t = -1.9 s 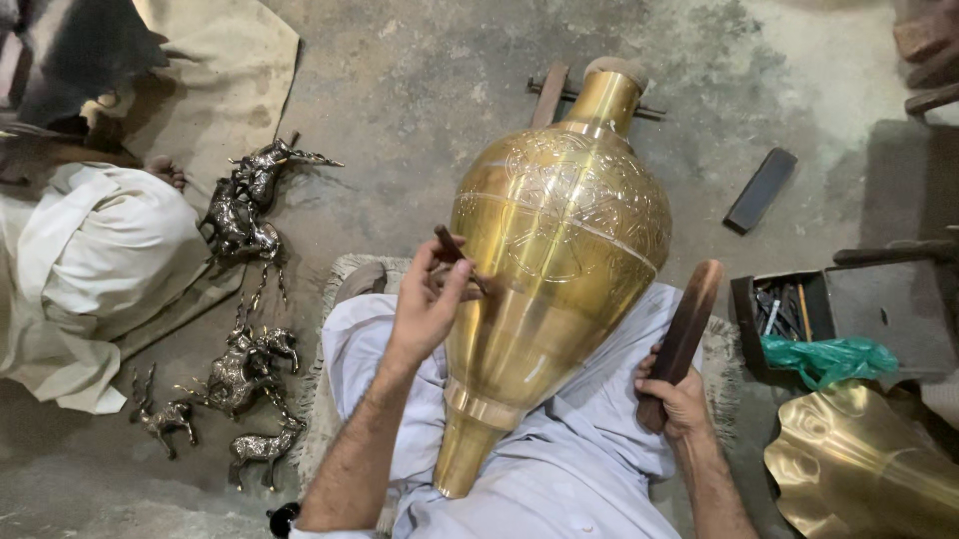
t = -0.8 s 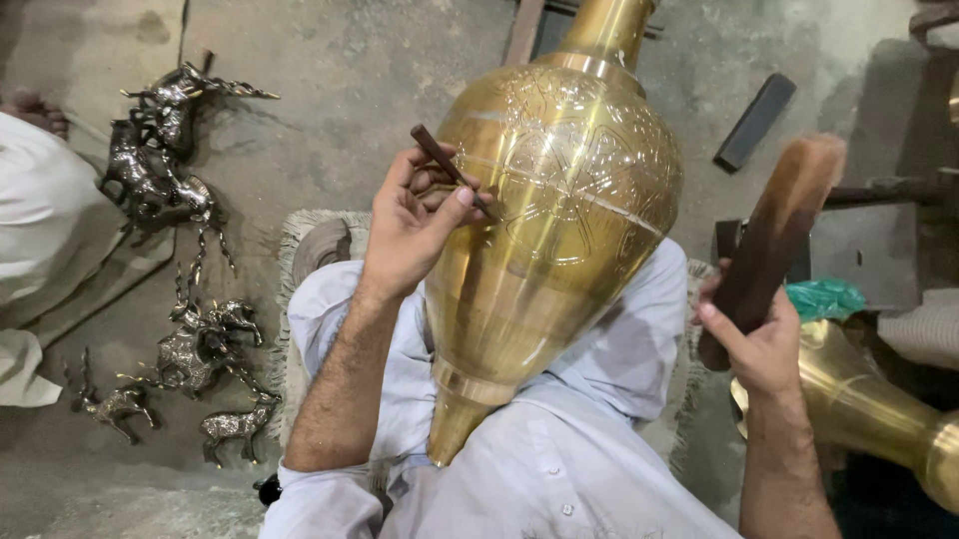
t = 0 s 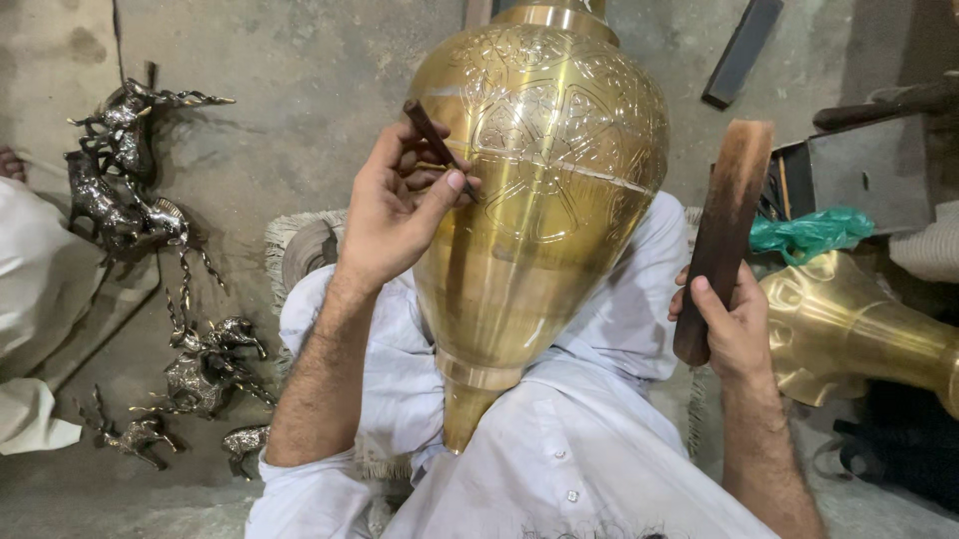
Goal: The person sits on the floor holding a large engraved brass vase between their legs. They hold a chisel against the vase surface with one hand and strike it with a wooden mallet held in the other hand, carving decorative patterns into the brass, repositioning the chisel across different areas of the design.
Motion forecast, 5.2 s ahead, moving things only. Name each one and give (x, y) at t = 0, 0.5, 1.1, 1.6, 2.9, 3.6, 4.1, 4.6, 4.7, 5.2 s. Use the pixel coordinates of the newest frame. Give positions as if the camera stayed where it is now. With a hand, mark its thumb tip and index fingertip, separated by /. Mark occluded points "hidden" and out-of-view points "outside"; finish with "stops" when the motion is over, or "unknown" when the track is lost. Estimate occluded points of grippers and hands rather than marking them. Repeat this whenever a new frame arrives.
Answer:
dark metal chisel: (439, 147) (560, 119) (598, 185) (602, 197) (600, 230) (599, 226) (597, 225) (596, 225) (597, 228) (597, 220)
flat wooden mallet: (722, 241) (713, 255) (664, 258) (739, 267) (737, 327) (686, 279) (748, 332) (688, 288) (764, 336) (685, 278)
left hand: (455, 177)/(443, 134) (534, 160)/(563, 107) (560, 203)/(609, 180) (559, 208)/(603, 192) (556, 217)/(598, 222) (558, 211)/(602, 221) (556, 212)/(616, 226) (551, 213)/(614, 229) (552, 214)/(607, 228) (555, 210)/(595, 215)
right hand: (698, 280)/(697, 267) (670, 302)/(689, 272) (639, 321)/(691, 263) (658, 331)/(753, 286) (638, 337)/(719, 323) (630, 322)/(714, 309) (641, 326)/(724, 317) (639, 327)/(712, 309) (648, 330)/(727, 323) (646, 325)/(721, 305)

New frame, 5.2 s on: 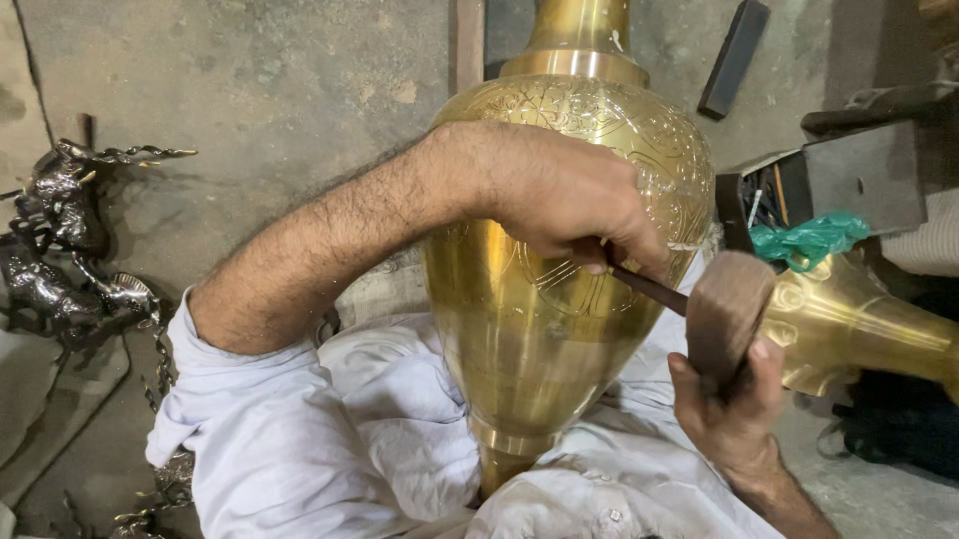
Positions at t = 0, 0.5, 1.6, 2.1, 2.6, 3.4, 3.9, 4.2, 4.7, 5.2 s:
dark metal chisel: (652, 289) (639, 267) (606, 201) (582, 181) (580, 191) (602, 215) (610, 240) (597, 258) (582, 181) (591, 208)
flat wooden mallet: (725, 320) (756, 294) (735, 169) (817, 129) (684, 152) (823, 176) (824, 246) (689, 260) (690, 216) (729, 203)
left hand: (602, 278)/(649, 283) (586, 265)/(651, 261) (566, 232)/(604, 186) (560, 222)/(579, 163) (560, 230)/(574, 174) (569, 242)/(613, 199) (560, 261)/(615, 227) (558, 267)/(608, 244) (551, 219)/(592, 162) (553, 233)/(606, 189)
right hand: (682, 367)/(777, 355) (675, 341)/(773, 321) (754, 250)/(791, 194) (769, 218)/(777, 135) (753, 212)/(789, 111) (728, 258)/(810, 186) (729, 275)/(833, 256) (735, 280)/(782, 263) (706, 267)/(735, 202) (787, 265)/(862, 194)

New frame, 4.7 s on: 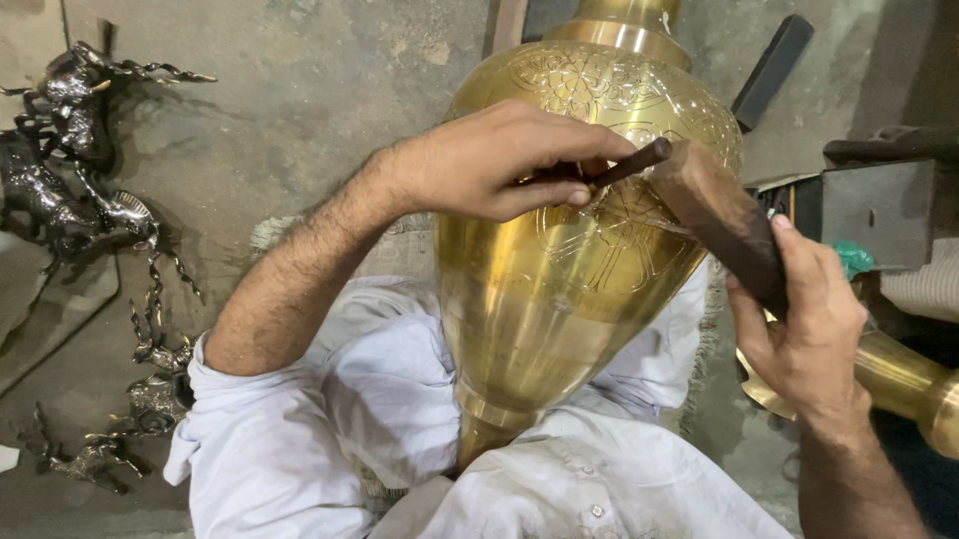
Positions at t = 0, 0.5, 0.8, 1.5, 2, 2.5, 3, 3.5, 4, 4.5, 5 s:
dark metal chisel: (628, 166) (634, 195) (625, 184) (593, 147) (543, 127) (519, 131) (496, 151) (480, 173) (464, 186) (696, 184) (698, 196)
flat wooden mallet: (724, 225) (768, 216) (783, 194) (823, 61) (770, 13) outside (493, 75) (373, 117) (366, 150) (748, 220) (820, 175)
left hand: (587, 202)/(643, 147) (588, 216)/(654, 178) (582, 205)/(642, 166) (567, 194)/(592, 129) (539, 179)/(536, 118) (528, 177)/(518, 128) (520, 187)/(501, 150) (511, 196)/(477, 163) (496, 193)/(469, 178) (643, 217)/(705, 168) (636, 225)/(702, 187)
right hand: (729, 279)/(776, 216) (814, 290)/(914, 226) (821, 260)/(883, 190) (829, 166)/(853, 71) (768, 80)/outside (702, 38)/outside (622, 17)/outside (482, 61)/(434, 38) (594, 76)/(465, 22) (734, 290)/(768, 265) (776, 234)/(827, 201)

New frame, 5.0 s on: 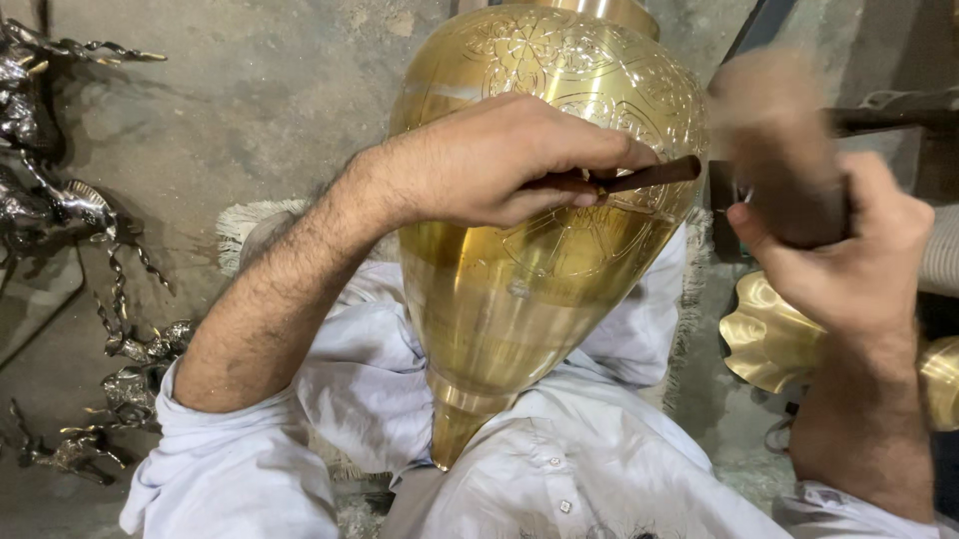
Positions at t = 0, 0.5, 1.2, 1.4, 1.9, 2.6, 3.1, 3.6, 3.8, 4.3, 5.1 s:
dark metal chisel: (649, 177) (647, 169) (628, 152) (626, 153) (624, 155) (616, 161) (611, 182) (627, 196) (629, 200) (632, 202) (620, 263)
flat wooden mallet: (782, 150) (887, 140) (844, 79) (831, 73) (825, 72) (743, 92) (718, 144) (877, 166) (823, 184) (881, 205) (708, 293)
left hand: (588, 208)/(652, 166) (591, 200)/(659, 148) (585, 193)/(629, 135) (581, 193)/(625, 141) (584, 198)/(634, 140) (572, 202)/(613, 148) (572, 210)/(621, 162) (571, 224)/(628, 184) (577, 226)/(634, 188) (580, 228)/(639, 188) (568, 247)/(602, 255)
right hand: (738, 212)/(789, 177) (743, 200)/(789, 177) (720, 165)/(776, 136) (715, 158)/(763, 129) (720, 167)/(765, 118) (731, 175)/(766, 135) (723, 185)/(761, 152) (737, 218)/(770, 203) (746, 233)/(781, 206) (743, 218)/(790, 197) (694, 253)/(735, 256)

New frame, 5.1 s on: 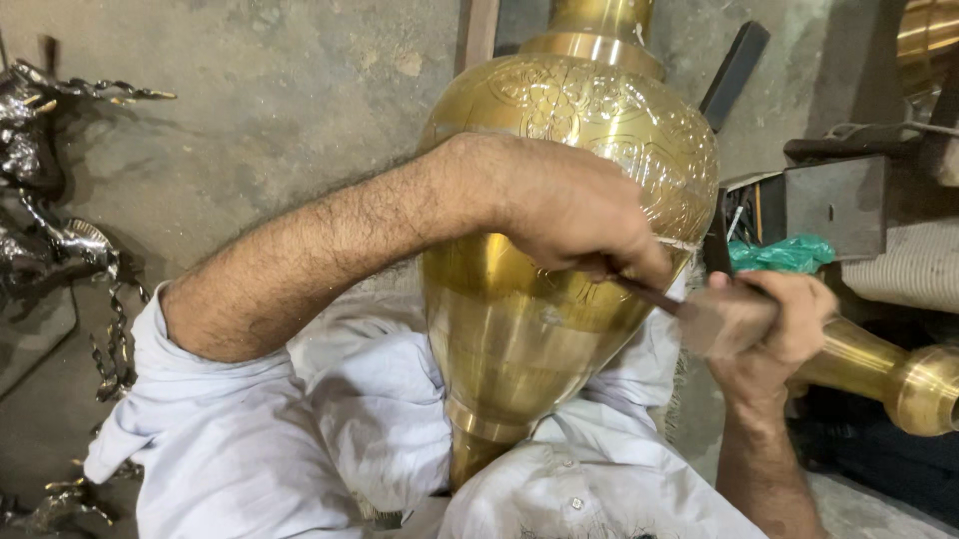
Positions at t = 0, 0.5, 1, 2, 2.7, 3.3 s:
dark metal chisel: (650, 295) (657, 291) (642, 308) (634, 297) (625, 244) (585, 193)
flat wooden mallet: (727, 319) (861, 373) (721, 344) (832, 388) (831, 286) (729, 167)
left hand: (599, 280)/(631, 287) (601, 286)/(663, 287) (593, 291)/(650, 309) (586, 282)/(642, 298) (576, 253)/(640, 230) (551, 234)/(587, 174)
right hand: (709, 282)/(751, 284) (739, 298)/(789, 288) (716, 289)/(755, 296) (725, 294)/(765, 295) (741, 261)/(770, 249) (772, 217)/(790, 159)

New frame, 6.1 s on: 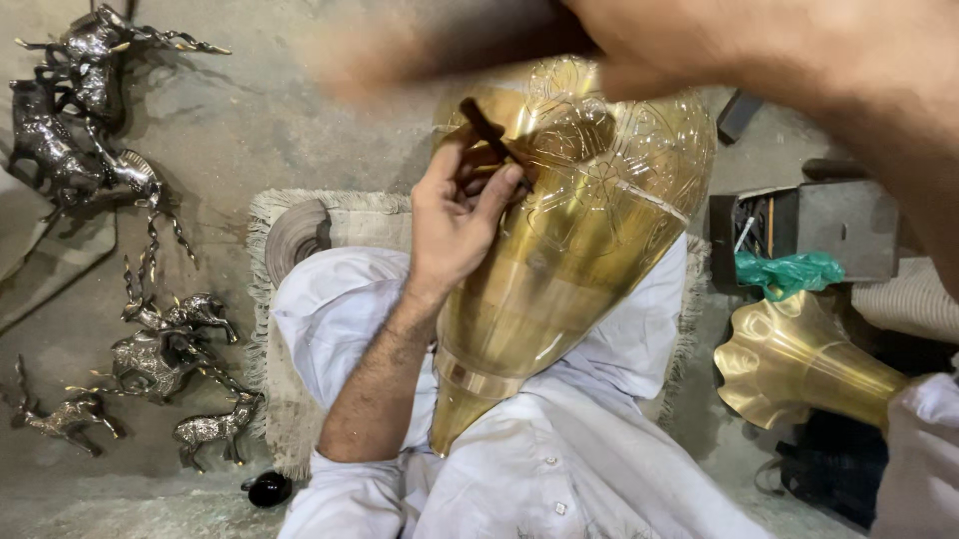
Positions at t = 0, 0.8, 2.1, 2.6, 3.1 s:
dark metal chisel: (493, 136) (597, 167) (599, 151) (607, 179) (618, 215)
flat wooden mallet: hidden (805, 115) (697, 199) (779, 187) (744, 250)
left hand: (510, 176)/(493, 133) (561, 195)/(600, 151) (567, 190)/(599, 139) (571, 207)/(612, 164) (567, 220)/(631, 198)

